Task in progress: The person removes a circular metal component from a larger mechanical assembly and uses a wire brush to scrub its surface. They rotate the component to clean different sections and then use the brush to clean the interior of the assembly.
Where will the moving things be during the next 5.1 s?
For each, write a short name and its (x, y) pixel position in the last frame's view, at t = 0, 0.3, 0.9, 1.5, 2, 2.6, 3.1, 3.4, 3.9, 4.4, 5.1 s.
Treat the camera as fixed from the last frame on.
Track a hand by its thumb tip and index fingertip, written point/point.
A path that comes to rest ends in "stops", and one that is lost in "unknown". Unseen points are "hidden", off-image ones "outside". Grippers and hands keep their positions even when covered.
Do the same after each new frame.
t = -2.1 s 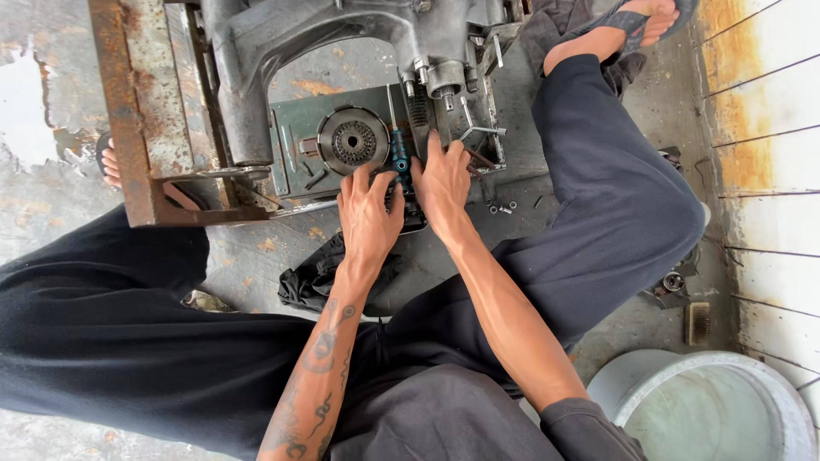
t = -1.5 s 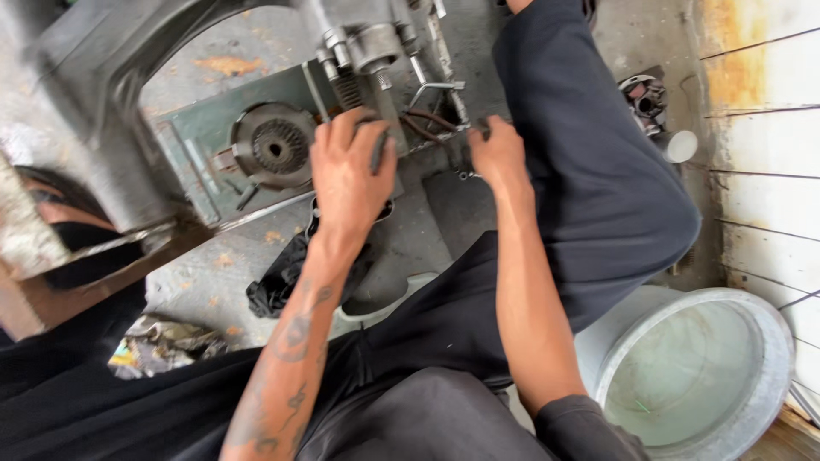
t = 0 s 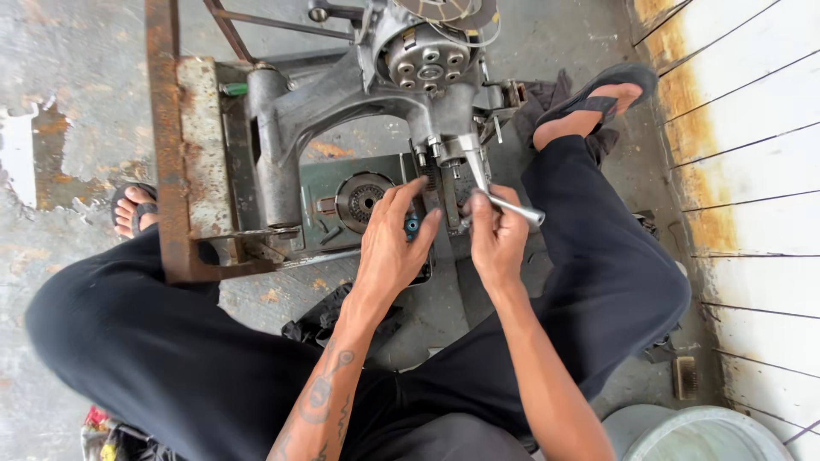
ring-shaped clutch friction plate: (451, 6) (451, 6) (451, 6) (451, 6) (451, 6) (451, 6) outside outside outside (353, 70) (340, 96)
Y-shaped socket wrench: (487, 195) (438, 183) (416, 203) stops
left hand: (437, 218)/(426, 186) (430, 211)/(428, 167) (367, 193)/(356, 171) (370, 200)/(347, 185) (380, 224)/(366, 203) outside outside (386, 2)/outside outside (278, 32)/(305, 39) (266, 33)/(307, 55)
right hand: (481, 201)/(473, 203) (432, 194)/(427, 163) (428, 220)/(416, 217) (430, 215)/(421, 210) (430, 218)/(423, 214) (432, 30)/outside (406, 11)/outside (407, 11)/outside outside/(481, 41) (385, 18)/(376, 45) (369, 52)/(358, 69)

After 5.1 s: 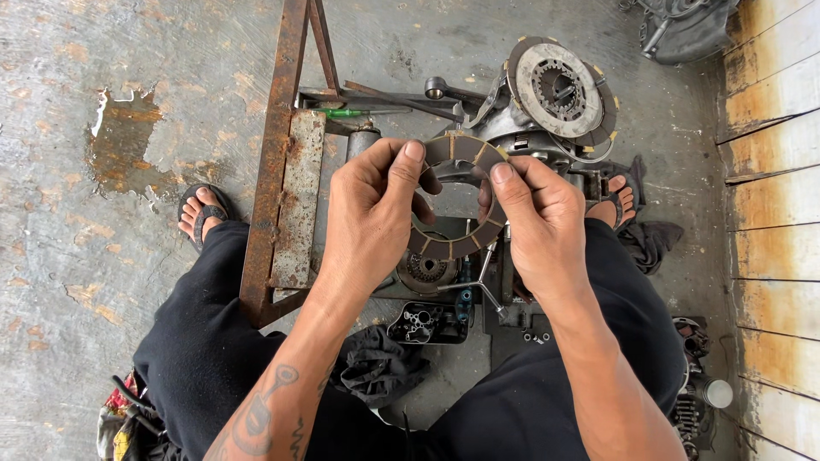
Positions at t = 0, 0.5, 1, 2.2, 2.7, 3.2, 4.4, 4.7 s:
ring-shaped clutch friction plate: (451, 197) (462, 204) (466, 205) (457, 223) (451, 251) (458, 256) (469, 264) (469, 265)
Y-shaped socket wrench: (480, 283) (480, 283) (480, 283) (480, 283) (483, 280) (475, 281) (498, 272) (501, 267)
left hand: (411, 149)/(440, 169) (427, 161)/(452, 178) (432, 165)/(454, 175) (450, 176)/(457, 190) (459, 227)/(438, 235) (465, 238)/(443, 242) (467, 257)/(454, 262) (467, 262)/(457, 262)
right hand: (498, 174)/(480, 183) (512, 174)/(494, 184) (503, 173)/(488, 193) (506, 184)/(482, 210) (490, 279)/(487, 281) (483, 302)/(490, 298) (501, 284)/(506, 282) (503, 280)/(510, 274)

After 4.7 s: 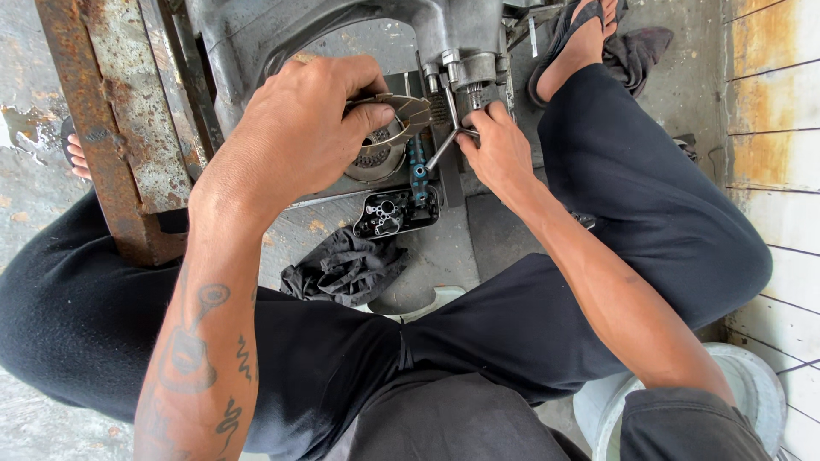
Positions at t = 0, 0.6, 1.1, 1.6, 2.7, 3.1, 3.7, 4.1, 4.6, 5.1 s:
ring-shaped clutch friction plate: (381, 122) (380, 129) (383, 131) (384, 125) (307, 100) (341, 124) (343, 143) (339, 151) (329, 157) (304, 158)
wire brush: (445, 147) (445, 147) (445, 147) (445, 147) (445, 147) (445, 147) (445, 147) (445, 147) (440, 150) (429, 176)
Y-shaped socket wrench: (457, 129) (458, 129) (461, 127) (445, 141) (445, 141) (445, 141) (445, 141) (459, 143) (459, 177) (471, 235)
left hand: (383, 119)/(373, 124) (389, 132)/(373, 141) (389, 131)/(376, 142) (351, 83)/(377, 115) (215, 84)/(246, 104) (266, 74)/(347, 47) (281, 127)/(334, 67) (279, 132)/(331, 70) (271, 128)/(328, 74) (246, 139)/(298, 74)
right hand: (461, 143)/(469, 135) (459, 142)/(478, 135) (460, 146)/(493, 122) (439, 69)/(480, 129) (358, 56)/(389, 81) (397, 63)/(383, 38) (448, 185)/(487, 148) (466, 152)/(470, 146) (436, 198)/(470, 191) (446, 238)/(465, 247)

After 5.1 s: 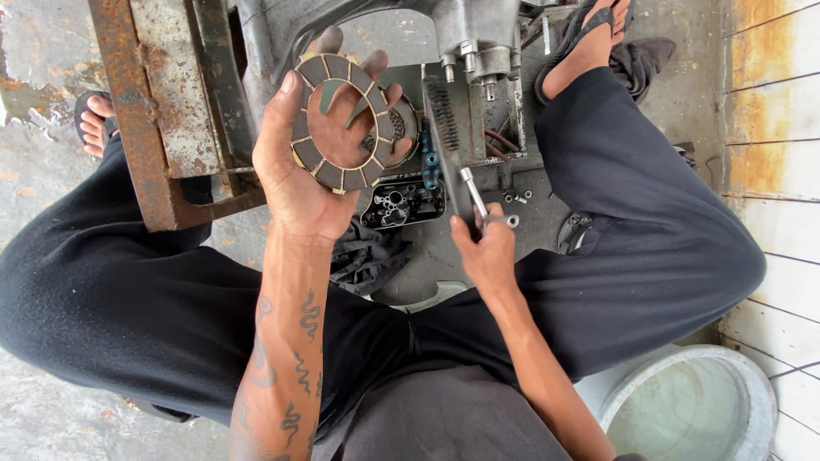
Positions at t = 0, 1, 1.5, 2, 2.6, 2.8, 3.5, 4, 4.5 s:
ring-shaped clutch friction plate: (340, 123) (331, 121) (333, 121) (339, 119) (318, 113) (279, 112) outside (257, 3) (236, 27)
wire brush: (448, 156) (408, 140) (408, 140) (408, 140) (393, 117) (379, 123) hidden hidden hidden
Y-shaped socket wrench: (486, 216) (460, 157) (464, 135) (464, 116) (457, 128) (457, 128) (457, 128) hidden hidden
left hand: (292, 96)/(337, 44) (277, 96)/(322, 42) (286, 95)/(330, 41) (296, 88)/(338, 38) (224, 89)/(308, 17) (177, 95)/(273, 3) outside outside outside
right hand: (456, 225)/(475, 234) (464, 168)/(460, 142) (478, 142)/(456, 129) (476, 134)/(453, 113) (424, 161)/(409, 145) (437, 180)/(432, 145) outside (313, 47)/outside (322, 74)/outside

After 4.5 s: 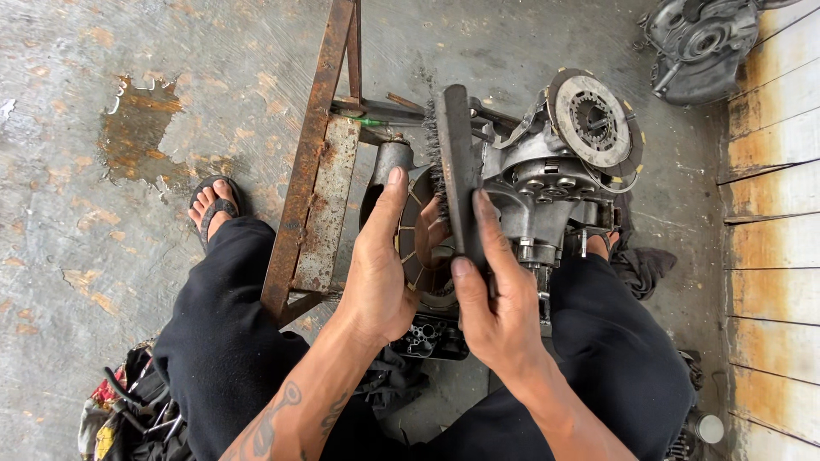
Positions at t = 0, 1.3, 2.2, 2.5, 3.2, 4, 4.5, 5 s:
ring-shaped clutch friction plate: (420, 230) (462, 246) (457, 233) (457, 240) (460, 230) (426, 234) (412, 232) (404, 240)
wire brush: (459, 179) (581, 173) (526, 178) (540, 180) (556, 190) (471, 207) (507, 197) (439, 244)
left hand: (402, 180)/(446, 179) (427, 181)/(494, 199) (459, 192)/(485, 190) (453, 209)/(482, 190) (418, 207)/(460, 154) (386, 228)/(434, 217) (378, 213)/(415, 179) (377, 206)/(425, 196)
right hand: (460, 268)/(474, 202) (520, 240)/(563, 175) (483, 248)/(502, 188) (503, 243)/(515, 189) (484, 239)/(491, 231) (456, 245)/(468, 215) (506, 247)/(508, 183) (450, 302)/(461, 240)

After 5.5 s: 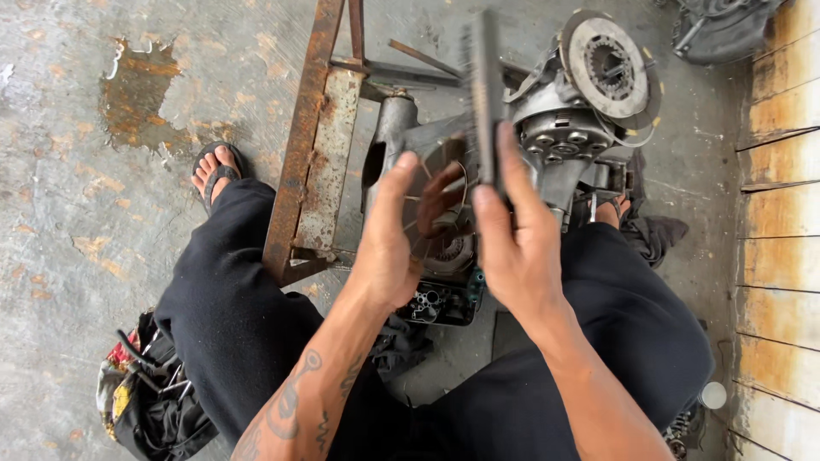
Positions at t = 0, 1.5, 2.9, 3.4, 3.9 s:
ring-shaped clutch friction plate: (438, 199) (431, 203) (417, 176) (428, 188) (441, 195)
wire brush: (486, 109) (486, 139) (447, 158) (513, 150) (513, 142)
left hand: (406, 163)/(468, 150) (371, 153)/(446, 149) (402, 159)/(423, 123) (371, 163)/(427, 128) (385, 160)/(463, 156)
right hand: (484, 199)/(510, 133) (495, 212)/(508, 158) (451, 227)/(479, 170) (471, 201)/(481, 208) (479, 200)/(517, 161)

